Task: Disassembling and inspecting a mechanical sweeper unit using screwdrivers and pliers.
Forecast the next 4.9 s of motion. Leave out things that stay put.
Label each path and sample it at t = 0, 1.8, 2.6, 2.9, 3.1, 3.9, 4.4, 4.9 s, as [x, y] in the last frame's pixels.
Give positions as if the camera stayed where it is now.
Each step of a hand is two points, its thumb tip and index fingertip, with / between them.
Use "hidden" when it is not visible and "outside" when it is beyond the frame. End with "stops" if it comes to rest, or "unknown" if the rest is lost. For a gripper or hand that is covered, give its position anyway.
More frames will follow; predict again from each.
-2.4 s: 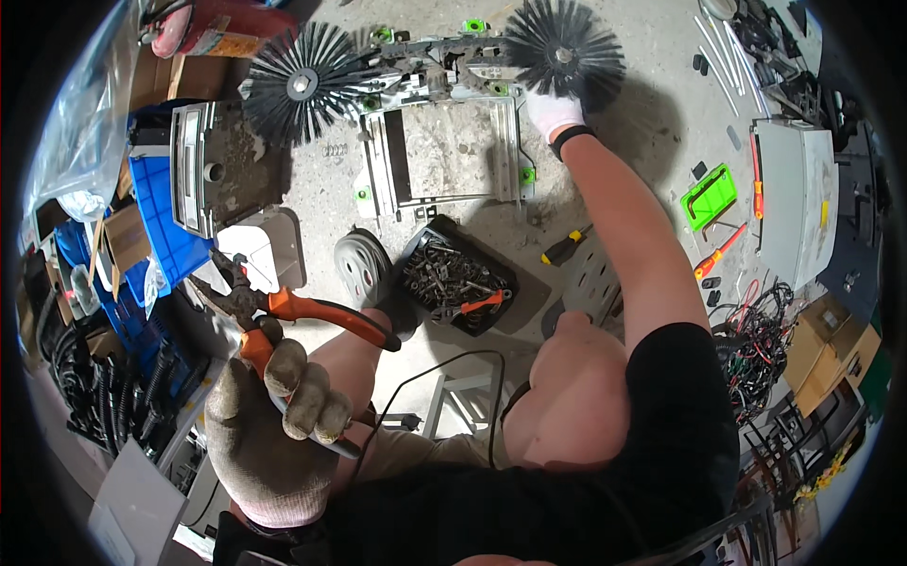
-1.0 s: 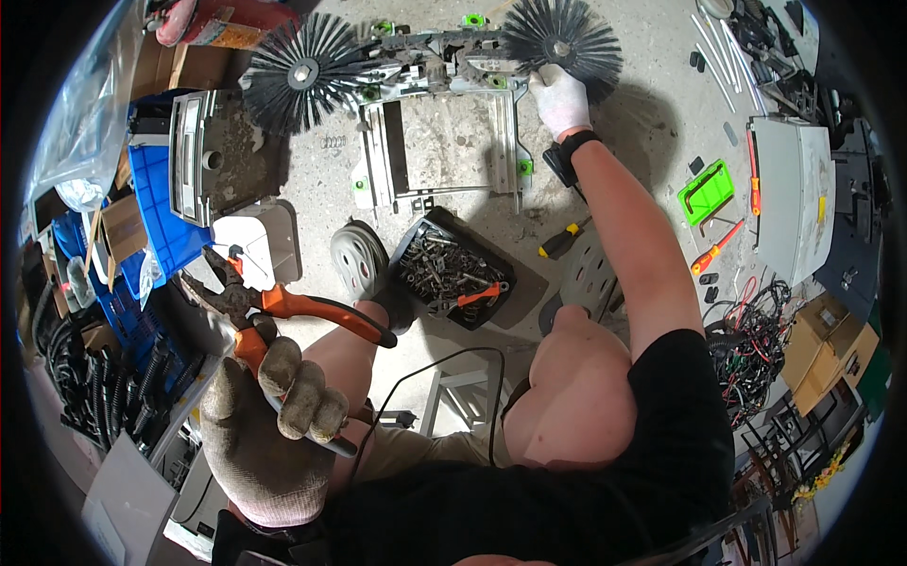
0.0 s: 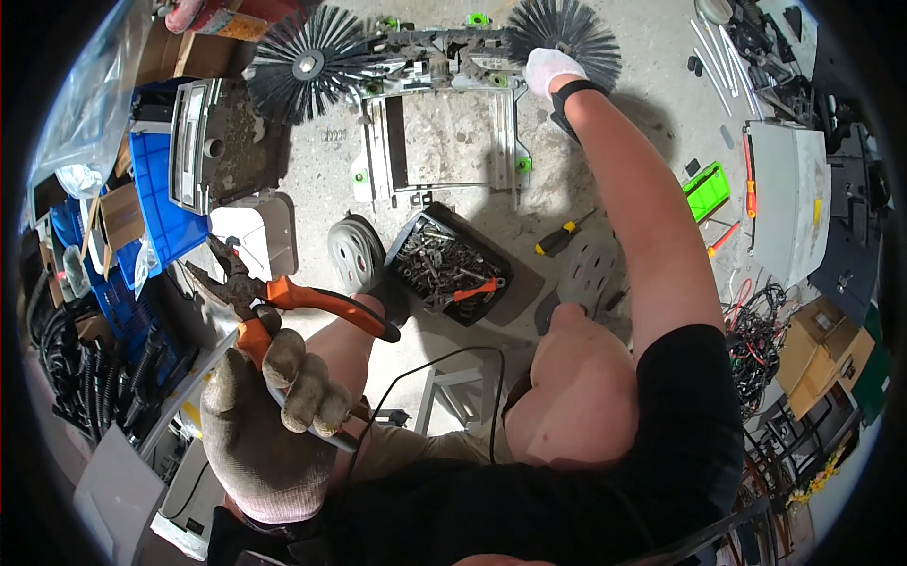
orange-handled combination pliers: [255, 299] [264, 303] [274, 296] [268, 304] [269, 310] [266, 281] [262, 252] [268, 246]
left hand: [222, 354]/[264, 308] [225, 355]/[274, 344] [242, 349]/[287, 320] [235, 354]/[279, 318] [236, 358]/[283, 324] [229, 335]/[277, 293] [225, 304]/[273, 262] [232, 296]/[281, 257]

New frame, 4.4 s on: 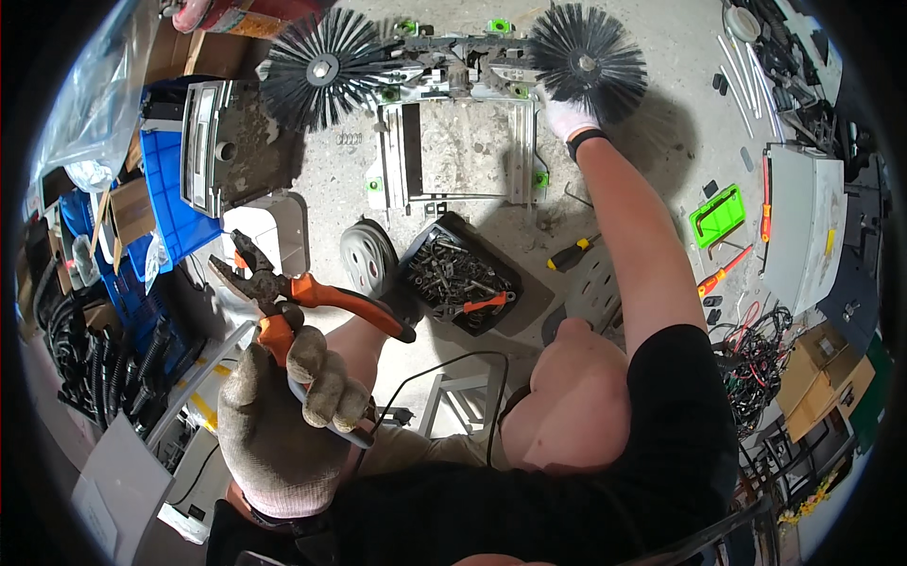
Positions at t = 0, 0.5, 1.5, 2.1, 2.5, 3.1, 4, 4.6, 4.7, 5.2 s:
orange-handled combination pliers: [279, 297] [285, 292] [289, 291] [291, 301] [289, 303] [289, 296] [296, 302] [324, 326] [345, 320] [357, 394]
left hand: [246, 348]/[290, 307] [252, 342]/[298, 303] [250, 340]/[296, 313] [255, 351]/[298, 325] [257, 346]/[302, 338] [260, 343]/[303, 307] [262, 347]/[304, 323] [285, 362]/[328, 356] [275, 381]/[319, 368] [333, 394]/[366, 388]
right hand: [545, 86]/[547, 80] [538, 83]/[548, 72] [542, 87]/[546, 77] [549, 90]/[553, 84] [542, 99]/[548, 91] [545, 99]/[552, 90] [542, 109]/[555, 113] [559, 127]/[563, 128] [549, 127]/[551, 131] [595, 249]/[596, 223]

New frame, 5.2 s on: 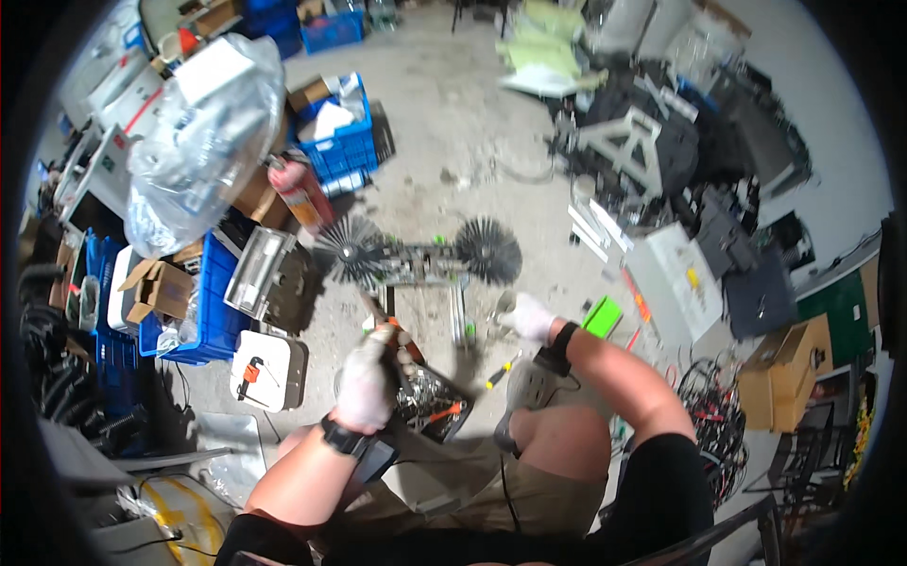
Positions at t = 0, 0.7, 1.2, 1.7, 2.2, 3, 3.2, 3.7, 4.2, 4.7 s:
orange-handled combination pliers: [394, 331] [419, 348] [426, 351] [410, 336] hidden hidden hidden hidden hidden hidden
left hand: [385, 325]/[398, 332] [432, 347]/[436, 340] [424, 342]/[438, 347] [414, 335]/[415, 337] [426, 326]/[437, 330] [422, 345]/[438, 349] [410, 361]/[416, 353] [399, 349]/[409, 349] [390, 343]/[404, 346] [374, 328]/[394, 334]
right hand: [499, 322]/[498, 314] [439, 388]/[436, 370] [437, 365]/[439, 349] [429, 376]/[431, 359] [427, 363]/[432, 362] [450, 348]/[444, 333] [456, 352]/[466, 349] [449, 345]/[443, 333] [443, 356]/[437, 345] [448, 366]/[451, 352]

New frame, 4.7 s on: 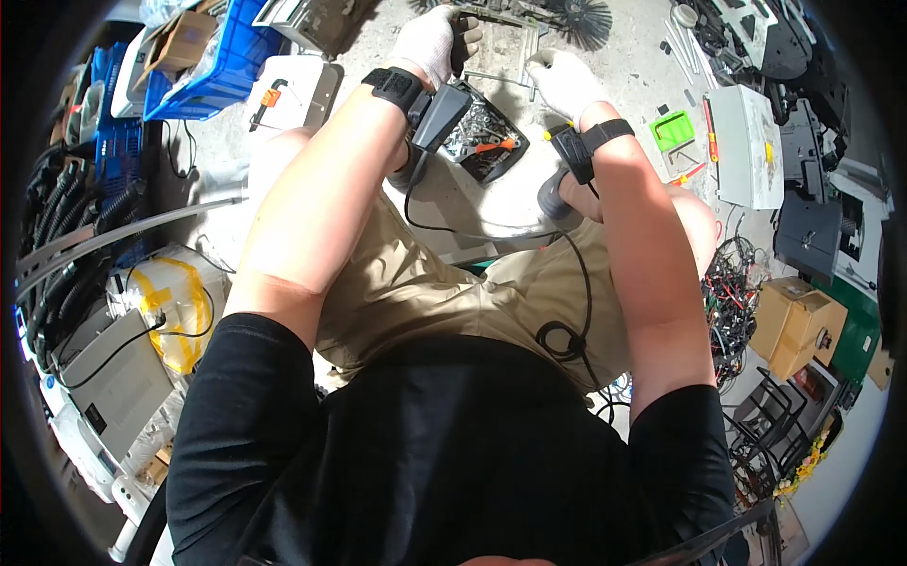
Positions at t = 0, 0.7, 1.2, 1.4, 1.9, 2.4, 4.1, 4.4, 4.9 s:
orange-handled combination pliers: hidden outside [458, 18] [514, 87] [523, 68] [660, 15] outside outside [635, 3]
metal sweeper frame with two round brushes: [499, 10] [499, 10] [499, 10] [499, 10] [499, 10] [499, 10] [496, 3] outside outside
left hand: [451, 7]/[474, 18] outside [470, 21]/[483, 35] [518, 66]/[526, 80] [536, 78]/[545, 83] outside [450, 21]/[448, 36] outside outside
right hand: [530, 67]/[533, 61] [528, 80]/[535, 83] [523, 88]/[531, 87] [529, 92]/[530, 90] [524, 70]/[532, 86] [657, 5]/[640, 9] outside/[627, 4] [648, 3]/[635, 9] [643, 16]/[636, 13]

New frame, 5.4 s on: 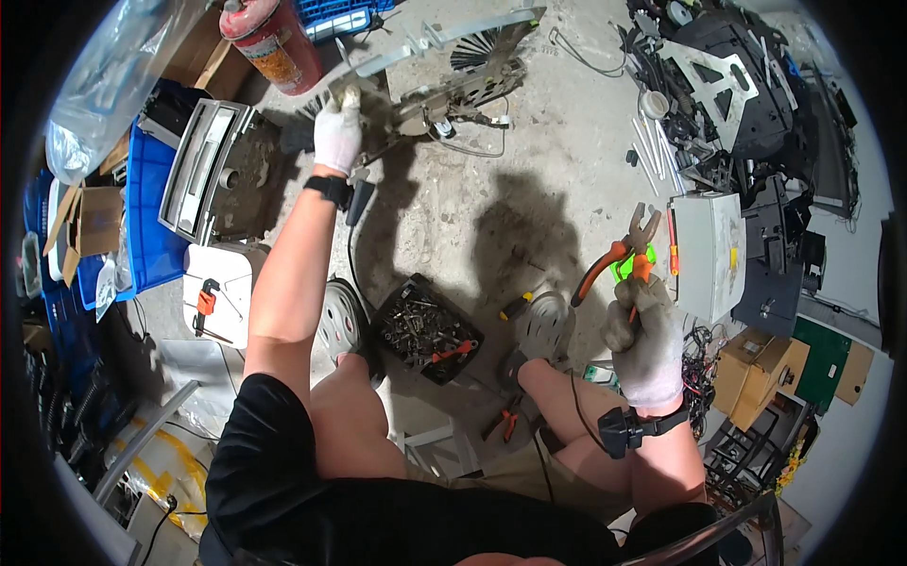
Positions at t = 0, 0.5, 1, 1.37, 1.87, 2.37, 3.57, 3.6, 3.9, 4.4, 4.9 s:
orange-handled combination pliers: [632, 255] [658, 264] [645, 262] [652, 256] [657, 262] [667, 264] [644, 261] [644, 262] [649, 268] [654, 269] [645, 269]
metal sweeper frame with two round brushes: [432, 96] [469, 115] [466, 125] [485, 133] [463, 144] [445, 176] [421, 177] [421, 177] [428, 173] stops
left hand: [358, 87]/[360, 98] [494, 192]/[473, 165] [528, 223]/[501, 188] [563, 222]/[532, 184] [491, 163]/[507, 170] [378, 191]/[390, 194] [394, 210]/[374, 192] [411, 210]/[396, 192] [408, 186]/[402, 182] [417, 237]/[410, 217] [408, 229]/[402, 223]
right hand: [641, 287]/[632, 285] [648, 273]/[641, 292] [659, 266]/[634, 289] [645, 257]/[634, 244] [655, 261]/[637, 247] [664, 263]/[640, 247] [640, 266]/[612, 257] [640, 267]/[612, 257] [643, 272]/[616, 262] [649, 277]/[622, 266] [638, 275]/[613, 266]

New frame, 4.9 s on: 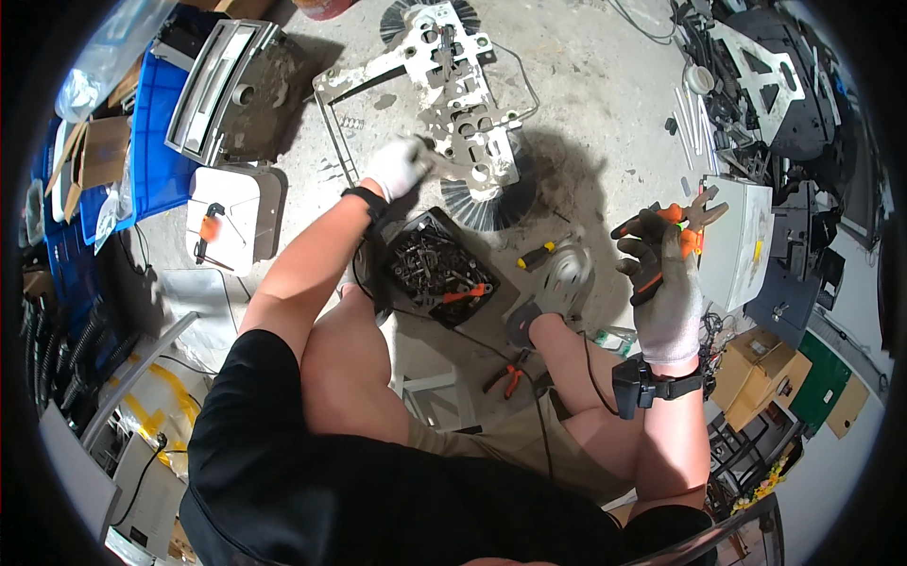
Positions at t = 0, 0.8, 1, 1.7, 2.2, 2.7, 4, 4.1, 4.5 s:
orange-handled combination pliers: [683, 226] [674, 215] [671, 209] [658, 199] [652, 205] [660, 206] [654, 215] stops
left hand: [428, 162]/[421, 155] [404, 109]/[400, 109] [369, 103]/[352, 90] [362, 101]/[357, 94] [446, 137]/[427, 126] [378, 124]/[369, 114] [390, 139]/[381, 138] [418, 164]/[406, 150] [432, 180]/[440, 165]
right hand: [676, 231]/[648, 217] [667, 217]/[637, 207] [665, 215]/[635, 205] [651, 205]/[624, 199] [646, 211]/[618, 205] [653, 211]/[625, 208] [645, 225]/[620, 217] [640, 227]/[618, 216] [633, 228]/[613, 218]

